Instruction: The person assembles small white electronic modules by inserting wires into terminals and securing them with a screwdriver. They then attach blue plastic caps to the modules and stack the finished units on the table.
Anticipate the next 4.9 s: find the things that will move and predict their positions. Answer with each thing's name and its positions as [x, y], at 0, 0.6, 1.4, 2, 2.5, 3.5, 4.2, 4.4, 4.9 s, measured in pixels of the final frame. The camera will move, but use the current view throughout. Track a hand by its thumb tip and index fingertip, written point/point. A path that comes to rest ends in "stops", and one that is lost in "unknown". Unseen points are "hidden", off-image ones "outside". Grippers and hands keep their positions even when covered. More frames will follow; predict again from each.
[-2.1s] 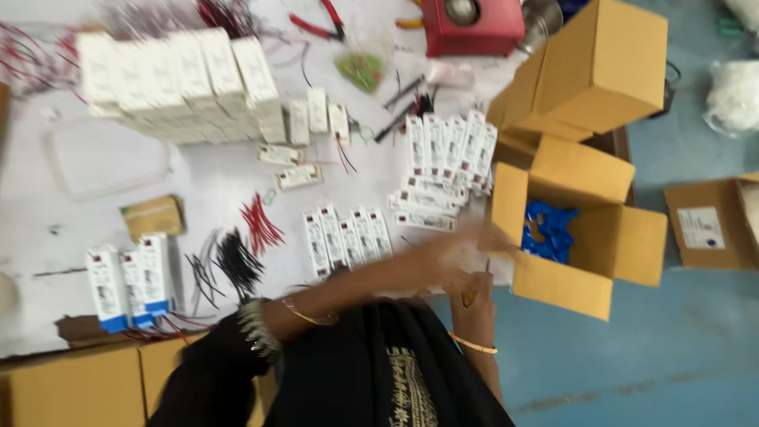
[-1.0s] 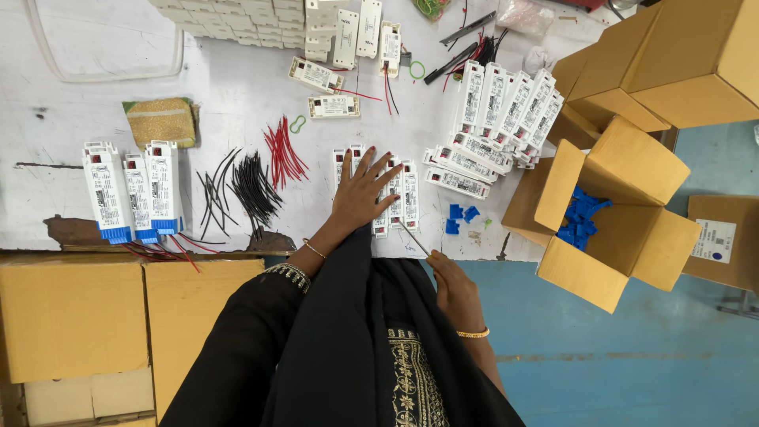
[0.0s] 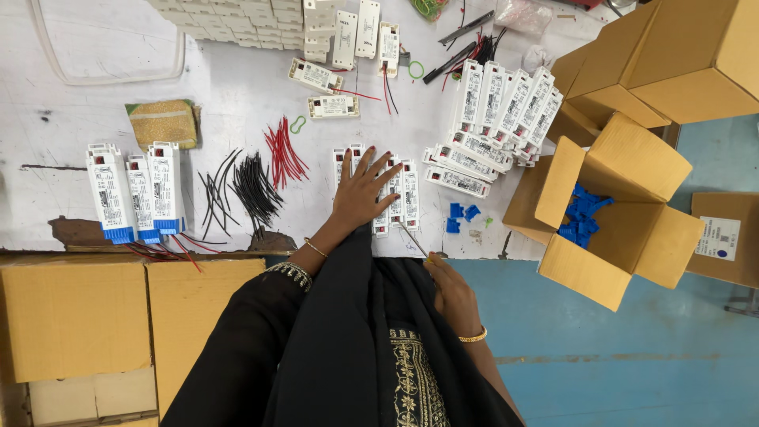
yellow-handled screwdriver: [425, 253] [418, 251] [429, 251] [427, 247] [432, 251] [448, 242] [451, 241] [464, 239] [480, 239]
right hand: [442, 280]/[429, 262] [437, 281]/[422, 263] [443, 276]/[432, 262] [441, 273]/[429, 259] [450, 282]/[436, 267] [463, 271]/[449, 256] [468, 268]/[454, 254] [480, 261]/[472, 250] [487, 255]/[487, 238]

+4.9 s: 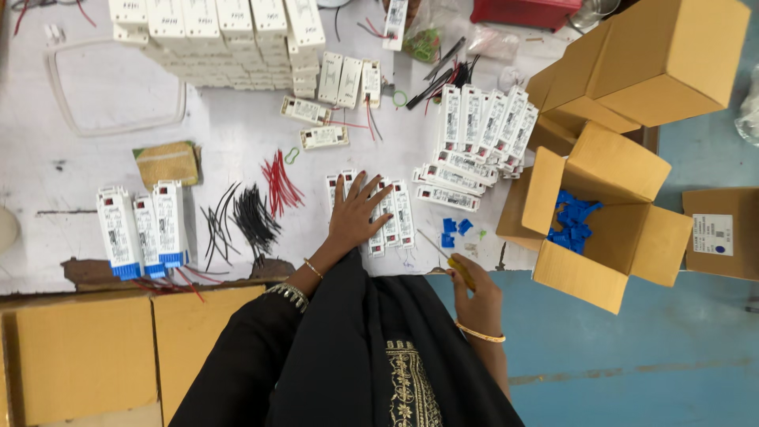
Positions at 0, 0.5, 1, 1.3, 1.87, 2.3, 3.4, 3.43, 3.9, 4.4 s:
yellow-handled screwdriver: [448, 257] [466, 218] [424, 98] [414, 124] [397, 169] [396, 164] [399, 209] [399, 208] [418, 234] [477, 289]
white module with blue cap and wires: [395, 21] [395, 21] outside [420, 29] [405, 88] [405, 84] [398, 137] [399, 138] [415, 162] [415, 162]
left hand: [391, 216]/[390, 187] [394, 219]/[393, 189] [405, 188]/[407, 160] [398, 216]/[400, 189] [395, 254]/[396, 229] [397, 246]/[399, 221] [405, 280]/[407, 254] [406, 279]/[408, 254] [414, 298]/[415, 272] [427, 320]/[424, 293]
right hand: [457, 273]/[456, 256] [485, 207]/[490, 190] [440, 44]/[432, 55] [428, 78]/[423, 88] [412, 132]/[407, 136] [412, 130]/[411, 139] [408, 169]/[403, 172] [408, 169]/[402, 171] [446, 195]/[433, 183] [525, 263]/[511, 282]

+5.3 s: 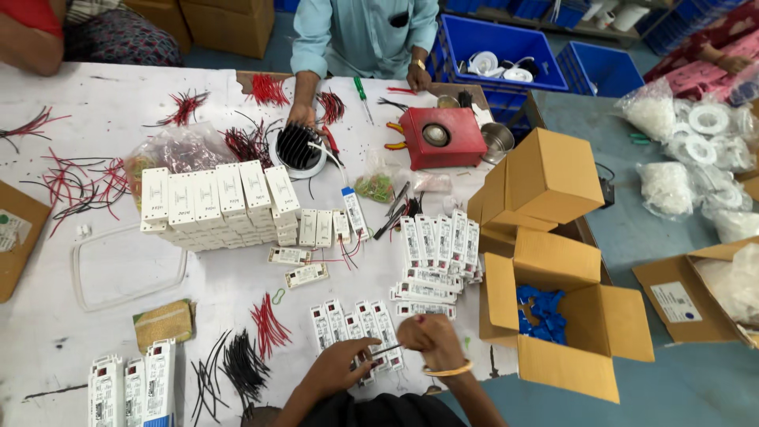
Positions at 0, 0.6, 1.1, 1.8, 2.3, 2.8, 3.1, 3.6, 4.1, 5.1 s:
yellow-handled screwdriver: [397, 346] [371, 357] [405, 324] [428, 311] [416, 288] [442, 290] [411, 296] [391, 334] [389, 339] [411, 270]
left hand: [369, 365]/[375, 348] [365, 324]/[353, 342] [373, 288]/[365, 292] [381, 224]/[388, 216] [380, 175]/[383, 152] [436, 308]/[448, 280] [407, 301]/[419, 292] [373, 306]/[378, 303] [373, 312]/[378, 310] [377, 262]/[381, 247]
right hand: [420, 324]/[433, 344] [367, 362]/[392, 373] [408, 329]/[418, 345] [442, 293]/[449, 322] [434, 277]/[442, 303] [492, 270]/[492, 300] [426, 306]/[432, 324] [388, 347]/[364, 332] [387, 352]/[364, 337] [423, 259]/[406, 270]

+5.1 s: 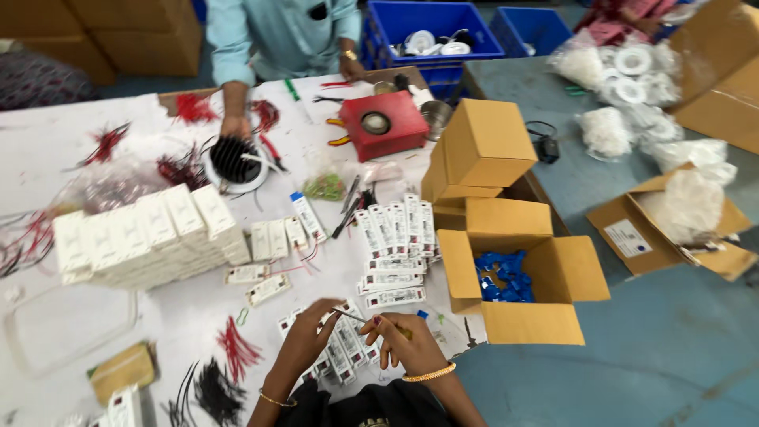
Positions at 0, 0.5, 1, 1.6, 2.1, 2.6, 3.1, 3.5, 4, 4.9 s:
yellow-handled screwdriver: [374, 324] [375, 336] [373, 351] [399, 374] [419, 392] [413, 376] [414, 384] [410, 381] [407, 372] [405, 369]
left hand: [337, 319]/[339, 300] [330, 327]/[336, 318] [331, 343]/[336, 336] [336, 333]/[333, 305] [345, 347]/[331, 312] [344, 346]/[330, 314] [346, 345]/[331, 312] [345, 345]/[331, 312] [344, 341]/[331, 310] [341, 338]/[328, 307]
right hand: [381, 316]/[367, 328] [386, 340]/[380, 339] [380, 362]/[373, 355] [395, 356]/[376, 332] [380, 377]/[369, 372] [376, 374]/[367, 371] [376, 374]/[371, 372] [373, 373]/[372, 375] [373, 370]/[372, 373] [372, 366]/[367, 368]

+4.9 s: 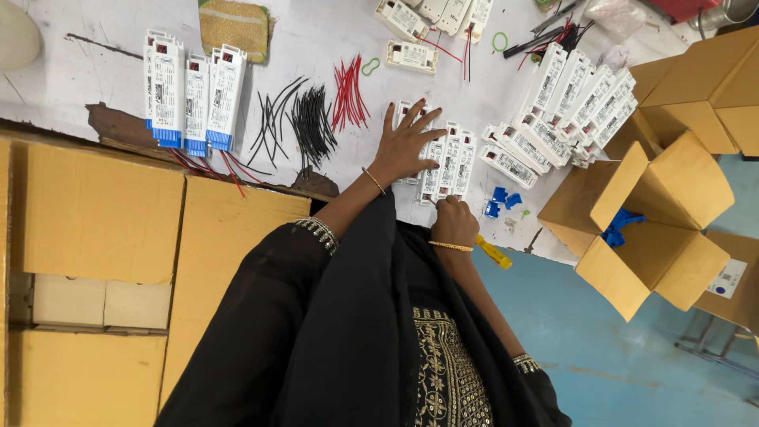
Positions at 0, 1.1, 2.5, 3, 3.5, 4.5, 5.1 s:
yellow-handled screwdriver: [472, 237] [468, 205] [457, 193] [452, 187] [451, 198] [471, 194] [519, 165]
row of five white modules: [433, 155] [433, 155] [433, 155] [433, 155] [433, 155] [441, 137] [436, 124]
left hand: [435, 171]/[444, 135] [430, 146]/[447, 119] [431, 138]/[445, 106] [431, 133]/[444, 106] [430, 133]/[444, 111] [445, 94]/[446, 83] [507, 174]/[507, 179]
right hand: [445, 215]/[439, 212] [437, 180]/[432, 179] [422, 166]/[419, 166] [419, 162]/[418, 166] [417, 171]/[414, 168] [446, 174]/[443, 186] [562, 115]/[552, 108]

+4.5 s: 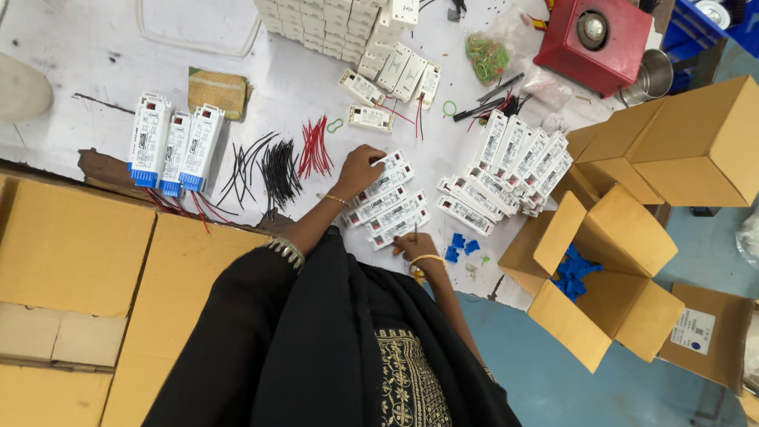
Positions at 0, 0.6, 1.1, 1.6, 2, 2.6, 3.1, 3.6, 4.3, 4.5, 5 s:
yellow-handled screwdriver: [416, 254] [447, 228] [407, 215] [443, 216] [445, 224] [447, 214] [427, 217] [429, 217] [428, 223] [429, 223] [395, 221]
small bunch of black wires: [244, 170] [244, 170] [244, 170] [244, 170] [244, 170] [244, 170] [242, 158] [241, 152] [234, 130] [282, 145] [345, 204]
left hand: [386, 163]/[388, 154] [434, 236]/[438, 240] [308, 171]/[303, 181] [308, 148]/[284, 142] [318, 127]/[301, 127] [300, 131]/[272, 130] [278, 163]/[263, 167] [271, 162]/[264, 166] [242, 139]/[242, 138] [286, 160]/[288, 157] [343, 217]/[343, 215]
right hand: [391, 235]/[391, 245] [480, 184]/[475, 177] [409, 227]/[409, 211] [438, 208]/[440, 214] [442, 215]/[443, 222] [445, 206]/[440, 209] [425, 206]/[422, 207] [425, 206]/[423, 209] [463, 204]/[429, 222] [461, 210]/[441, 232] [432, 222]/[425, 237]

